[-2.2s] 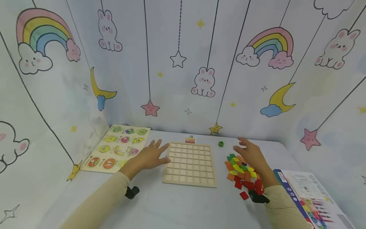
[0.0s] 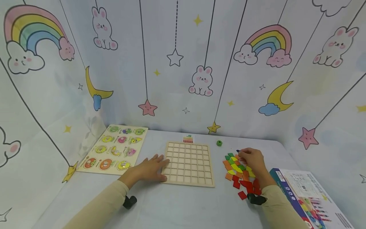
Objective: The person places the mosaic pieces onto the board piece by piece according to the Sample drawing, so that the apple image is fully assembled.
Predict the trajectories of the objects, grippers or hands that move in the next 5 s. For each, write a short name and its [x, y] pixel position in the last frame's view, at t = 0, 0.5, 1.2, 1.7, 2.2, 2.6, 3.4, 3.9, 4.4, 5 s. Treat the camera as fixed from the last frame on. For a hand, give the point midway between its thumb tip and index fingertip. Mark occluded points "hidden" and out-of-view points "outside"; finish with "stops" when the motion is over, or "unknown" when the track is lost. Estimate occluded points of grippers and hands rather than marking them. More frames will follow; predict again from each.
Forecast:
dark blue mosaic piece: [238, 151] [221, 146] [193, 146] [183, 149] stops
dark green rounded mosaic piece: [230, 155] [230, 155] [230, 155] [230, 155] [230, 155] [230, 155] [230, 155] [230, 155] [230, 155] [232, 146]
right hand: [241, 152] [223, 145] [195, 147] [184, 151] [183, 151] [183, 151] [223, 143] [235, 152] [233, 155] [234, 146]

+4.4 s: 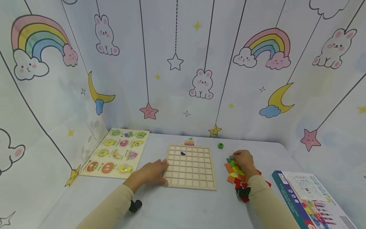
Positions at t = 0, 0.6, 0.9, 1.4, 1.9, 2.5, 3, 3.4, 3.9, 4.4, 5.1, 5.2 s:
dark green rounded mosaic piece: [232, 157] [233, 148] [230, 144] [212, 141] [193, 146] [190, 149] stops
light green square mosaic piece: [244, 170] [244, 170] [244, 170] [244, 170] [244, 170] [244, 170] [244, 170] [244, 170] [244, 170] [244, 170] [243, 166] [244, 162]
right hand: [234, 157] [235, 148] [230, 144] [214, 141] [195, 145] [192, 149] [192, 149] [197, 147] [242, 154] [247, 169] [245, 165] [245, 160]

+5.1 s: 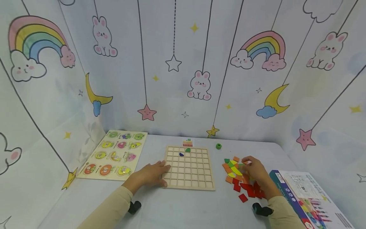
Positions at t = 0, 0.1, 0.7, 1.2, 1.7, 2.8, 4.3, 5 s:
light green square mosaic piece: [241, 166] [242, 161] [229, 148] [203, 147] [193, 150] stops
right hand: [243, 165] [243, 160] [232, 148] [206, 147] [195, 150] [195, 149] [229, 162] [231, 158]

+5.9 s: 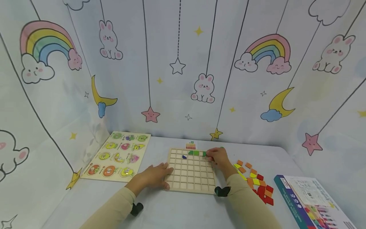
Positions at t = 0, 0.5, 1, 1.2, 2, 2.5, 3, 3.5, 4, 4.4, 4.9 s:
dark green rounded mosaic piece: [205, 154] [197, 157] stops
light green square mosaic piece: [234, 169] [234, 169] [234, 169] [234, 169] [234, 169] [234, 169] [234, 168] [235, 160] [216, 150] [200, 148] [191, 156]
right hand: [209, 152] [200, 156] [199, 157] [199, 157] [226, 152] [237, 167] [237, 171] [236, 157] [217, 150] [202, 148] [192, 157]

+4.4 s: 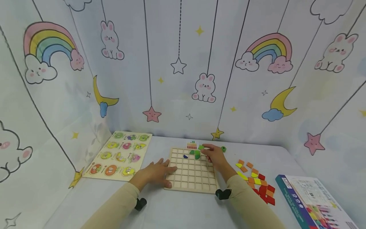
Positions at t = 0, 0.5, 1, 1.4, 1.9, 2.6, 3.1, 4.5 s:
light green square mosaic piece: [201, 148] [192, 155] stops
yellow mosaic piece: [238, 165] [238, 165] [238, 165] [238, 165] [238, 165] [238, 165] [236, 165] [197, 151]
right hand: [203, 148] [193, 157] [193, 156] [195, 155] [235, 144] [243, 165] [239, 166] [199, 152]

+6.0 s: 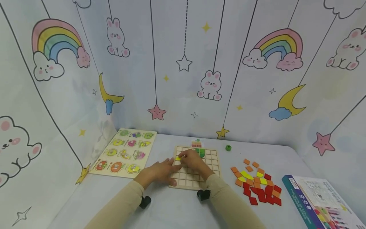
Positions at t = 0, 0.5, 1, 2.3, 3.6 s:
right hand: [181, 160] [199, 152] [254, 151] [264, 160] [248, 172]

